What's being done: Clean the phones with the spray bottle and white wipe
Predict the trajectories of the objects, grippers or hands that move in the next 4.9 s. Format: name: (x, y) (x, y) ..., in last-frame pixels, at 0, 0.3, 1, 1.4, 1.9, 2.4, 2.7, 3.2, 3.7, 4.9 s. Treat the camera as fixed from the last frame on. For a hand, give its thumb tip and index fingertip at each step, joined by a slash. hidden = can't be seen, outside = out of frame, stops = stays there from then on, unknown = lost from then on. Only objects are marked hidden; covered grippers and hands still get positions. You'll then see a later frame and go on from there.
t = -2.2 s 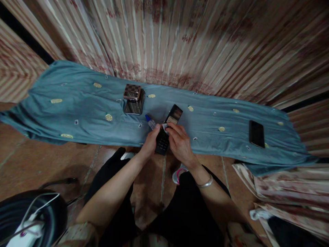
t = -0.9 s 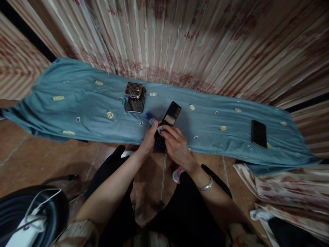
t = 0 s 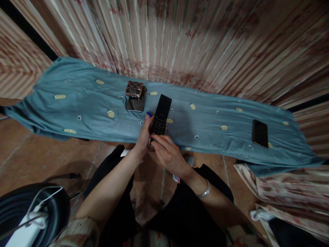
black flip phone: (160, 118) (158, 117) (161, 121) (165, 124) (169, 129) (168, 128) (169, 129) (166, 126) (166, 125) (168, 127)
white wipe: (151, 141) (152, 139) (160, 133) (168, 126) stops
left hand: (148, 111)/(162, 118) (145, 110)/(160, 115) (149, 112)/(162, 117) (155, 116)/(167, 123) (163, 121)/(171, 126) (161, 120)/(170, 125) (163, 121)/(171, 126) (160, 119)/(169, 124) (158, 118)/(167, 123) (160, 120)/(169, 124)
right hand: (157, 147)/(147, 145) (158, 146)/(148, 143) (165, 138)/(156, 136) (172, 132)/(164, 129) (172, 131)/(164, 127) (174, 130)/(166, 127) (171, 131)/(163, 127) stops

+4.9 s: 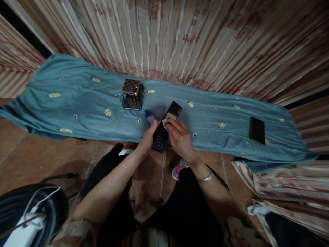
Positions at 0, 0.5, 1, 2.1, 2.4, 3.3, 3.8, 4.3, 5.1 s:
black flip phone: (166, 126) (170, 132) (170, 133) (164, 120) (163, 119) (156, 115) (153, 110) (161, 112) (166, 116)
white wipe: (165, 123) (172, 115) (183, 114) (171, 125) (170, 126) (163, 135) (160, 133) (156, 128) (164, 115)
left hand: (158, 118)/(167, 123) (167, 126)/(173, 129) (166, 126)/(174, 132) (156, 114)/(165, 117) (156, 114)/(164, 117) (148, 106)/(157, 112) (142, 100)/(155, 106) (146, 101)/(164, 108) (157, 108)/(168, 113)
right hand: (169, 129)/(161, 125) (176, 121)/(169, 117) (185, 115)/(180, 111) (171, 121)/(168, 124) (170, 122)/(167, 124) (161, 131)/(158, 130) (161, 133)/(154, 130) (161, 136)/(151, 127) (168, 122)/(160, 115)

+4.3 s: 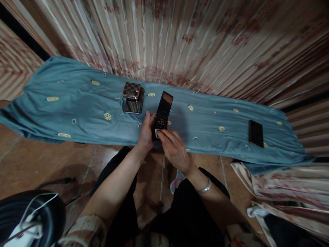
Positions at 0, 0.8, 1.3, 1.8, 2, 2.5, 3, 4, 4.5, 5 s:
black flip phone: (162, 116) (167, 121) (166, 119) (162, 121) (168, 126) (165, 129) (162, 126) (167, 129) (164, 127) (160, 123)
white wipe: (157, 133) (165, 119) (166, 121) (166, 125) (173, 128) (164, 127) (167, 126) (162, 126) (156, 132) (154, 142)
left hand: (147, 105)/(165, 112) (158, 112)/(169, 117) (158, 113)/(168, 119) (152, 115)/(163, 122) (157, 119)/(168, 124) (154, 125)/(164, 126) (150, 121)/(161, 123) (156, 123)/(165, 128) (150, 118)/(162, 124) (145, 115)/(161, 121)
right hand: (162, 141)/(152, 132) (169, 126)/(161, 119) (170, 127)/(163, 123) (170, 131)/(163, 127) (175, 133)/(170, 129) (167, 133)/(160, 128) (169, 132)/(163, 128) (165, 134)/(157, 127) (159, 141)/(150, 135) (154, 148)/(149, 147)

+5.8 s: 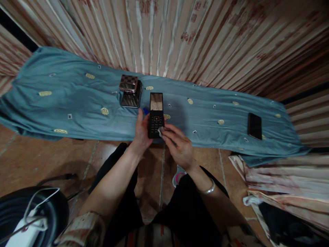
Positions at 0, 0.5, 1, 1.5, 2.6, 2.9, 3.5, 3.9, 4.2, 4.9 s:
black flip phone: (156, 116) (164, 119) (167, 122) (168, 122) (169, 124) (168, 122) (169, 124) (173, 133) (173, 136) (170, 131)
white wipe: (161, 131) (169, 123) (170, 124) (168, 124) (166, 122) (169, 123) (165, 122) (179, 114) (187, 114) (186, 119)
left hand: (139, 108)/(159, 110) (149, 108)/(165, 113) (158, 112)/(169, 118) (160, 114)/(169, 119) (163, 116)/(170, 121) (159, 113)/(169, 119) (163, 116)/(170, 121) (172, 127)/(176, 129) (172, 130)/(175, 132) (163, 123)/(170, 126)
right hand: (165, 136)/(159, 133) (172, 129)/(166, 122) (175, 129)/(167, 123) (173, 129)/(164, 124) (172, 128)/(163, 122) (174, 128)/(166, 122) (168, 128)/(160, 121) (181, 119)/(175, 113) (189, 115)/(185, 110) (187, 111)/(184, 112)

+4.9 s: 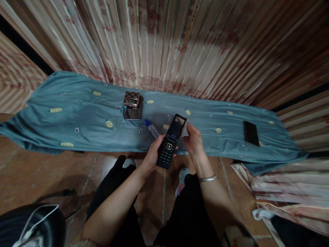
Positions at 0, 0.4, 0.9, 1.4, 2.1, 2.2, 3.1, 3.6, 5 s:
black flip phone: (171, 141) (165, 135) (168, 138) (173, 145) (170, 142) (169, 142) (166, 136) stops
white wipe: (185, 129) (173, 137) (178, 133) (189, 125) (166, 134) (165, 134) (167, 138) (168, 139) (170, 137)
left hand: (164, 133)/(171, 136) (158, 128)/(163, 130) (161, 131)/(167, 133) (169, 139)/(173, 141) (164, 135)/(172, 138) (163, 135)/(171, 137) (155, 129)/(168, 130) (157, 128)/(169, 131) (160, 129)/(169, 132)
right hand: (186, 122)/(183, 122) (172, 130)/(171, 138) (178, 127)/(177, 134) (189, 124)/(185, 124) (170, 139)/(163, 132) (169, 140)/(161, 133) (172, 144)/(164, 137) (173, 144)/(165, 138) (176, 139)/(167, 136)

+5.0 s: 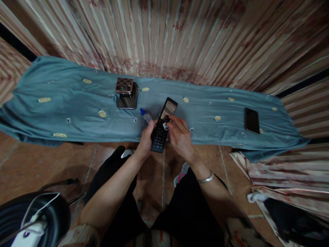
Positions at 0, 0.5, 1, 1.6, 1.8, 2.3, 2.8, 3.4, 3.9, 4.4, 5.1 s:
black flip phone: (163, 124) (166, 126) (168, 129) (171, 136) (171, 135) (170, 132) (169, 131) (166, 126) (163, 123) (160, 120) (151, 116)
white wipe: (166, 126) (164, 125) (161, 123) (183, 111) (184, 113) (185, 119) (183, 121) (175, 125) (170, 128) (168, 131) (160, 142)
left hand: (154, 117)/(165, 120) (157, 119)/(167, 122) (161, 122)/(168, 124) (168, 129)/(173, 132) (166, 128)/(173, 131) (162, 123)/(171, 128) (160, 121)/(170, 127) (156, 116)/(166, 121) (154, 115)/(163, 119) (152, 114)/(158, 117) (140, 108)/(151, 111)
right hand: (171, 128)/(162, 125) (169, 129)/(161, 125) (165, 129)/(157, 123) (185, 113)/(180, 109) (186, 113)/(181, 109) (187, 112)/(181, 114) (184, 112)/(180, 121) (173, 117)/(174, 127) (169, 121)/(171, 132) (166, 125)/(168, 135) (162, 140)/(157, 144)

